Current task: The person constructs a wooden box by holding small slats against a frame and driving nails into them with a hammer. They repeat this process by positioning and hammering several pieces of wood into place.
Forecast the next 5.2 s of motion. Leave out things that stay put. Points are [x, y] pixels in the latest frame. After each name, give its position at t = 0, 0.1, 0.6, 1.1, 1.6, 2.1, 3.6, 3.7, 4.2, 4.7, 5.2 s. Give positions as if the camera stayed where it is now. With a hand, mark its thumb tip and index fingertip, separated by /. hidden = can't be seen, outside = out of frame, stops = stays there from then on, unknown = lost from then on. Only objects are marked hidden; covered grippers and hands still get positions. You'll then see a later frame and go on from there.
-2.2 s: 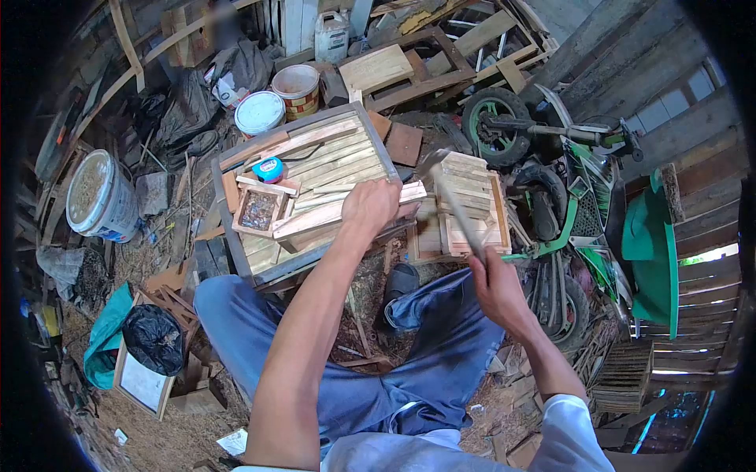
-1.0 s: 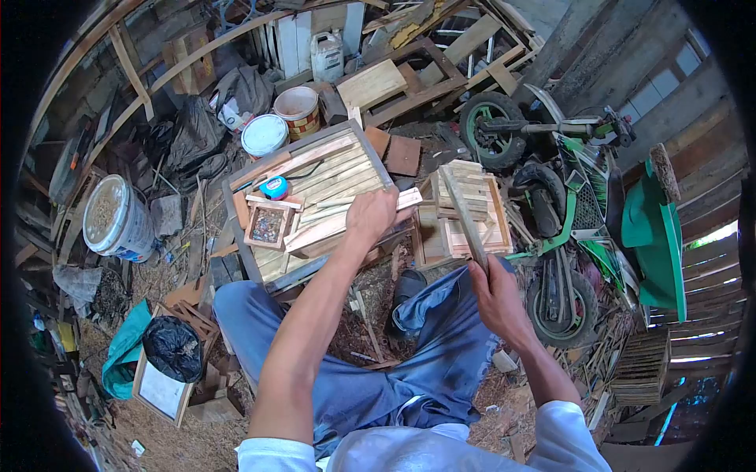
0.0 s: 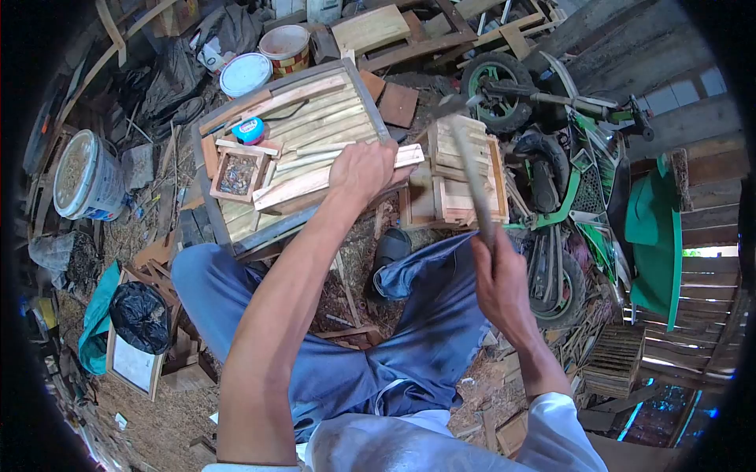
wooden-handled hammer: [474, 177] [499, 169] [453, 193] [456, 184] [489, 176] [453, 192] [457, 191] [471, 178] [431, 187] [452, 170] [469, 178]
right hand: [478, 243]/[484, 242] [484, 241]/[491, 240] [467, 246]/[473, 245] [463, 247]/[468, 243] [464, 249]/[471, 246] [461, 245]/[468, 244] [462, 223]/[457, 231] [472, 218]/[464, 226] [438, 219]/[446, 228] [450, 215]/[453, 227] [453, 225]/[458, 223]

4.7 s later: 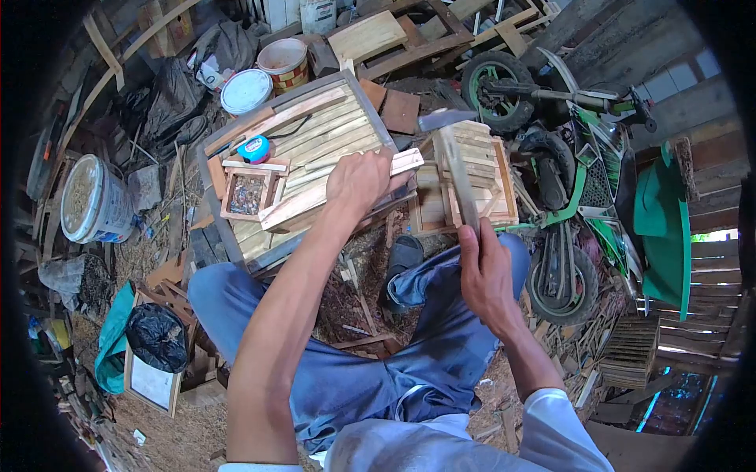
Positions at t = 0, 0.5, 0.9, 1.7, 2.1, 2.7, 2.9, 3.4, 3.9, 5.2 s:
wooden-handled hammer: [459, 181] [477, 188] [460, 194] [463, 192] [484, 189] [503, 194] [444, 197] [431, 196] [426, 199] [432, 207]
right hand: [461, 226]/[464, 237] [464, 236]/[469, 233] [455, 243]/[462, 236] [464, 239]/[471, 234] [465, 240]/[473, 231] [472, 230]/[474, 223] [439, 222]/[441, 227] [432, 225]/[438, 224] [430, 229]/[437, 220] [436, 230]/[443, 226]

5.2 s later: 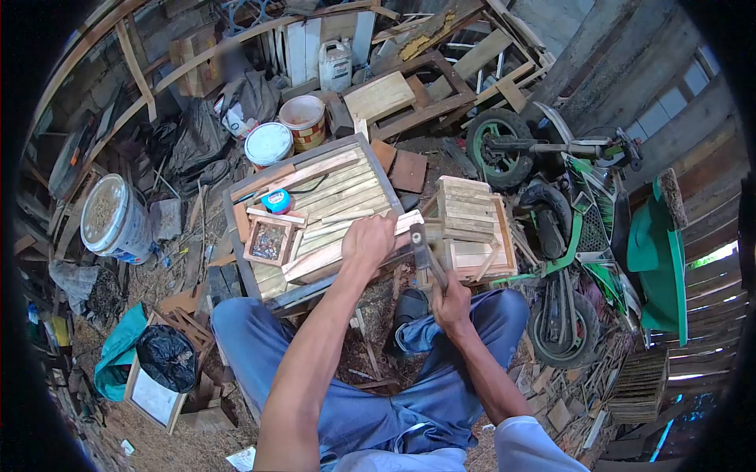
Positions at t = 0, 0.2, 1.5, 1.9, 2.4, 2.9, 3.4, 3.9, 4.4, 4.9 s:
wooden-handled hammer: [432, 261] [435, 253] [458, 237] [445, 241] [472, 242] [424, 251] [442, 257] [436, 237] [475, 224] [449, 233]
right hand: [435, 280]/[441, 277] [439, 274]/[444, 269] [456, 268]/[463, 270] [453, 266]/[460, 270] [462, 274]/[463, 280] [423, 278]/[426, 277] [429, 279]/[433, 279] [449, 263]/[455, 267] [462, 267]/[467, 270] [448, 265]/[456, 272]

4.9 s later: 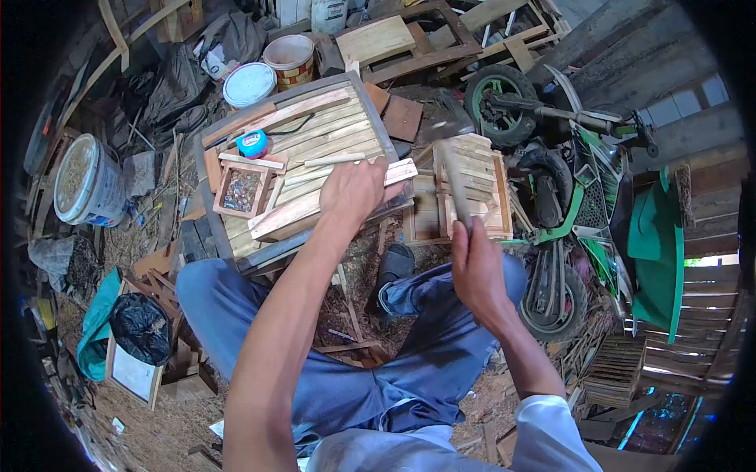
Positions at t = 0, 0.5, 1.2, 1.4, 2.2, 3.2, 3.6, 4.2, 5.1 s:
wooden-handled hammer: [457, 189] [474, 197] [453, 193] [483, 181] [441, 202] [482, 184] [473, 191] [441, 238] [430, 212]
right hand: [455, 227]/[462, 236] [478, 235]/[480, 245] [459, 229]/[467, 234] [476, 225]/[483, 231] [452, 245]/[459, 243] [474, 236]/[483, 234] [451, 227]/[452, 226] [424, 246]/[432, 241] [423, 236]/[430, 232]

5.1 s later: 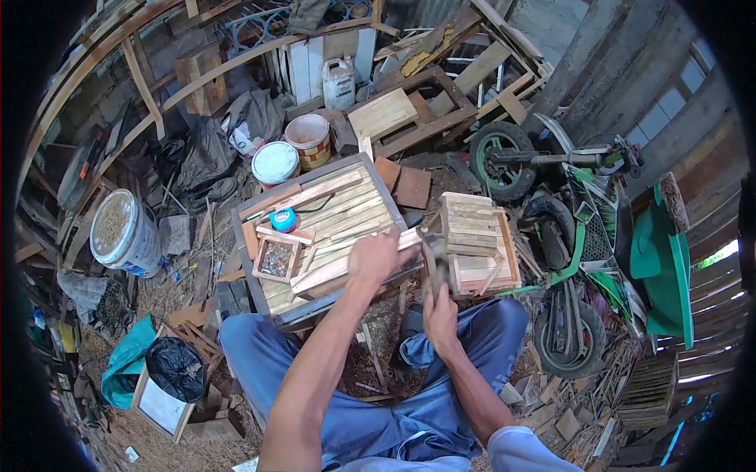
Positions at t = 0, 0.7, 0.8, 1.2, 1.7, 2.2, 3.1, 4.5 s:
wooden-handled hammer: [433, 271] [464, 243] [450, 251] [444, 246] [483, 224] [449, 257] [493, 252] [464, 257]
right hand: [429, 292]/[435, 288] [460, 274]/[465, 280] [459, 281]/[467, 283] [456, 277]/[462, 276] [467, 272]/[471, 269] [460, 284]/[468, 284] [471, 288]/[474, 287] [469, 293]/[475, 295]

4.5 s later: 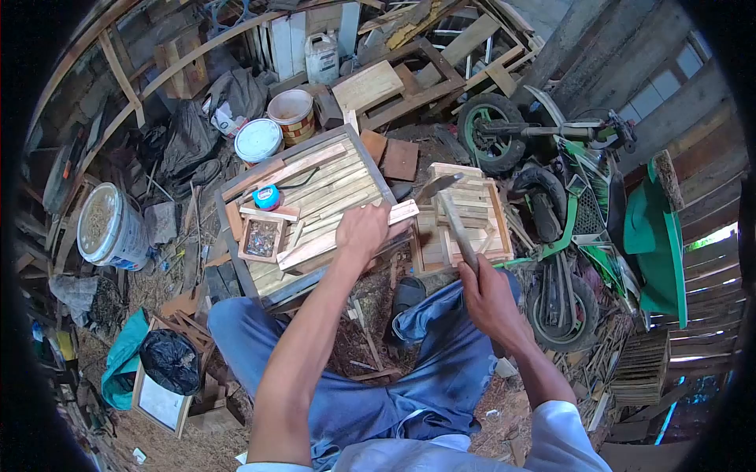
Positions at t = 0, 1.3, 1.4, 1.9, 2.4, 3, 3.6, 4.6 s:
wooden-handled hammer: [457, 228] [442, 235] [439, 235] [459, 216] [425, 233] [414, 244] [438, 234] [442, 245]
light wooden box frame: [344, 240] [348, 247] [349, 251] [342, 233] [341, 234] [344, 236] [343, 238] [362, 241]
left hand: [409, 222]/[379, 218] [410, 230]/[385, 226] [410, 235]/[384, 227] [407, 220]/[379, 211] [405, 219]/[378, 211] [397, 222]/[368, 213] [406, 220]/[378, 202] [404, 212]/[383, 193]
right hand: [463, 265]/[469, 268] [450, 268]/[460, 265] [449, 263]/[456, 261] [451, 250]/[450, 255] [427, 262]/[433, 259] [428, 271]/[439, 266] [451, 264]/[462, 256] [433, 248]/[433, 249]

